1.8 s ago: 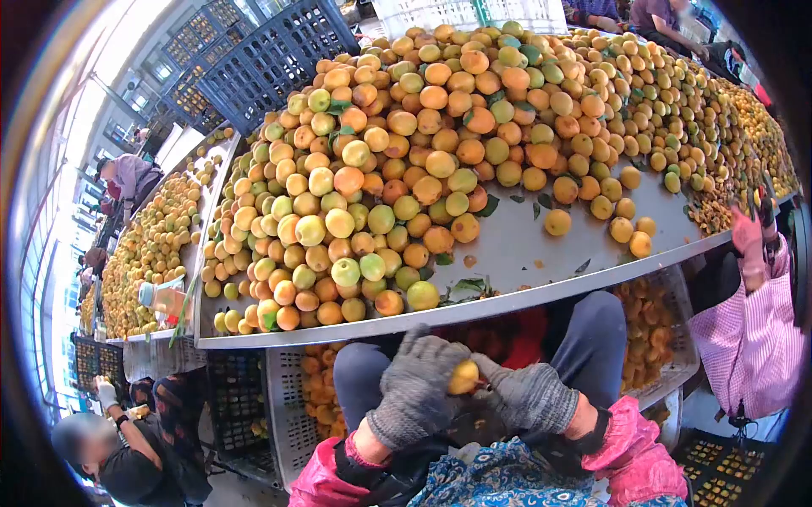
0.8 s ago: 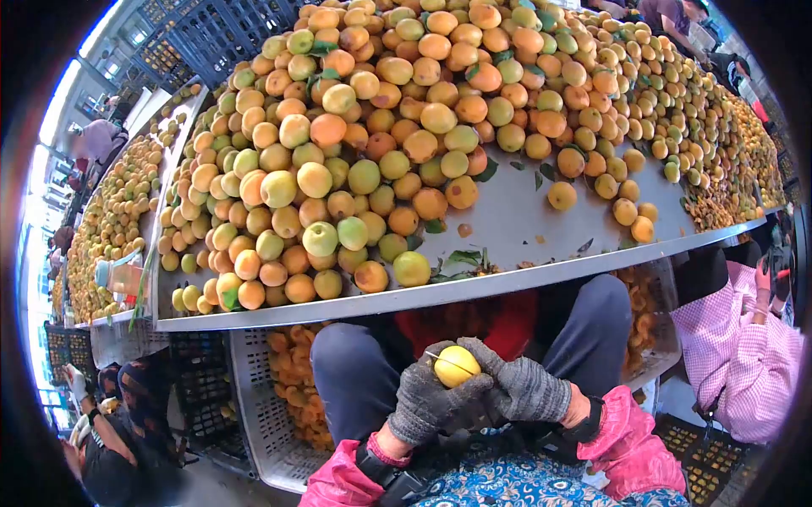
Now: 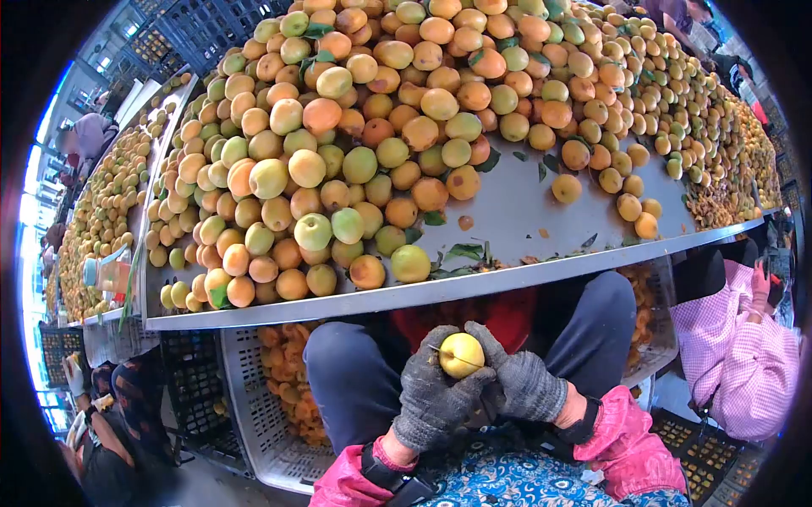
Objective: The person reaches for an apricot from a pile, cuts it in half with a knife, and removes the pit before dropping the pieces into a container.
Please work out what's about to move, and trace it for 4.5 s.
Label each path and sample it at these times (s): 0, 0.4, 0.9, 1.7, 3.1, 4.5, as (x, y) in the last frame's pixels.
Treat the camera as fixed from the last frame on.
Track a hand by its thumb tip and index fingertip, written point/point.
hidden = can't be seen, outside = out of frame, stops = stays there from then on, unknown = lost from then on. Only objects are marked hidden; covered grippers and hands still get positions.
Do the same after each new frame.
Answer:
small curved knife: (462, 361) (514, 355) (483, 403) (465, 377) (373, 375) (498, 342)
yellow apricot: (462, 355) (429, 348) (477, 392) (441, 372) (407, 391) (341, 417)
left hand: (491, 377)/(456, 333) (458, 360)/(432, 335) (454, 363)/(475, 376) (412, 357)/(438, 360) (373, 368)/(422, 358) (282, 402)/(331, 369)
right hand: (479, 389)/(476, 323) (503, 399)/(501, 337) (475, 426)/(471, 362) (431, 394)/(446, 354) (335, 432)/(347, 383) (485, 369)/(487, 344)

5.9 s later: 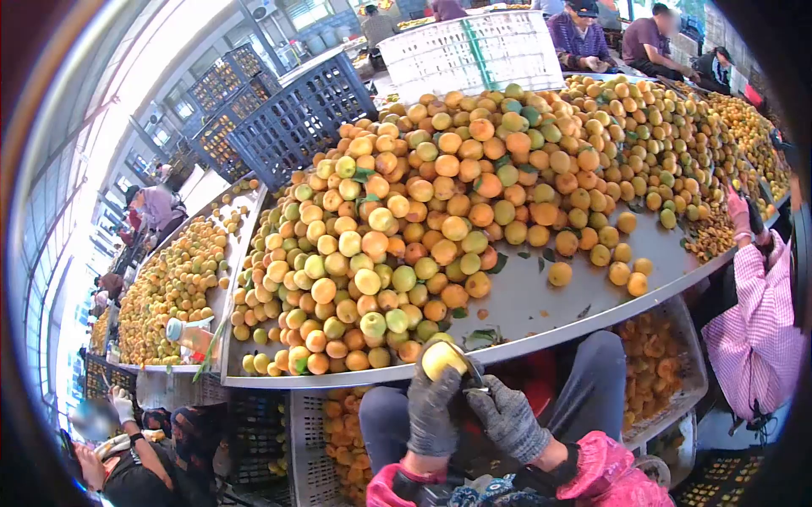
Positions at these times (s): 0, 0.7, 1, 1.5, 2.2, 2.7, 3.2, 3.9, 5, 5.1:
small curved knife: (473, 375) (506, 410) (520, 425) (512, 422) (502, 417) (491, 410) (506, 379) (480, 407) (498, 397) (490, 400)
yellow-orange apricot: (444, 361) (489, 409) (490, 427) (490, 418) (489, 407) (490, 408) (485, 395) (453, 415) (462, 386) (461, 386)
left hand: (447, 369)/(450, 348) (480, 423)/(485, 390) (500, 442)/(486, 401) (485, 444)/(499, 409) (506, 422)/(478, 389) (507, 420)/(489, 392) (477, 411)/(480, 386) (431, 409)/(444, 392) (447, 372)/(459, 364) (432, 373)/(459, 366)
right hand: (473, 395)/(471, 386) (505, 422)/(499, 407) (519, 441)/(524, 427) (519, 443)/(513, 413) (503, 435)/(504, 379) (505, 428)/(501, 381) (504, 401)/(500, 376) (470, 420)/(465, 422) (481, 404)/(481, 383) (481, 413)/(480, 390)

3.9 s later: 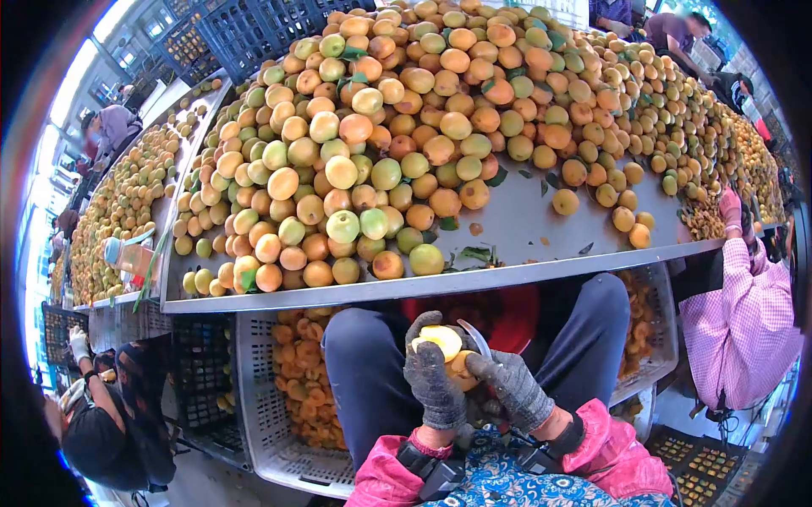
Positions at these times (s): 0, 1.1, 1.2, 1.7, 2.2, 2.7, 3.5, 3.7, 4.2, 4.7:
small curved knife: (480, 343) (512, 333) (497, 335) (544, 302) (498, 317) (483, 313) (470, 334) (496, 316) (516, 283) (536, 264)
yellow-orange apricot: (447, 352) (462, 315) (460, 315) (467, 314) (461, 362) (374, 369) (379, 375) (287, 356) hidden hidden
yellow-green apricot: (426, 260) (426, 260) (426, 260) (426, 260) (426, 260) (426, 260) (426, 260) (426, 260) (431, 260) (439, 245)
left hand: (423, 344)/(434, 321) (449, 295)/(455, 286) (427, 294)/(455, 288) (508, 332)/(465, 285) (468, 377)/(462, 323) (409, 388)/(368, 340) (397, 397)/(372, 344) (318, 375)/(280, 335) (427, 266)/(444, 235) (459, 259)/(455, 225)
right hand: (471, 360)/(458, 362) (493, 340)/(491, 313) (487, 353)/(485, 322) (517, 323)/(512, 311) (480, 358)/(474, 353) (459, 345)/(452, 342) (459, 367)/(449, 358) (495, 348)/(477, 331) (525, 312)/(516, 290) (539, 290)/(528, 273)

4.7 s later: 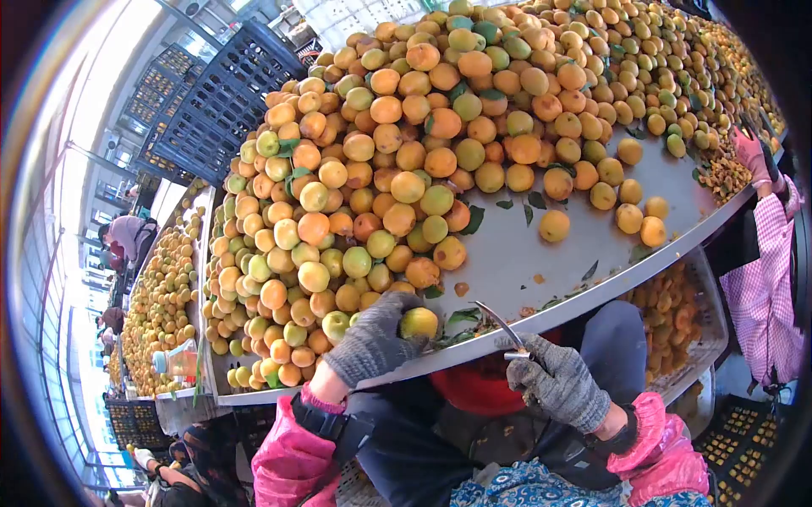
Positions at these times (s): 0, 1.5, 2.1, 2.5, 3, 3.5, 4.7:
small curved knife: (510, 336) (518, 414) (515, 422) (510, 416) (495, 428) (492, 425) hidden
yellow-green apricot: (419, 324) (483, 421) (481, 428) (473, 421) (461, 432) (456, 423) outside
left hand: (430, 346)/(423, 307) (481, 445)/(489, 390) (492, 454)/(482, 404) (485, 444)/(472, 398) (475, 451)/(461, 410) (470, 439)/(461, 412) outside
right hand: (512, 368)/(506, 344) (508, 437)/(507, 411) (524, 443)/(526, 424) (514, 440)/(504, 406) (502, 447)/(488, 409) (495, 447)/(480, 396) outside/(409, 505)

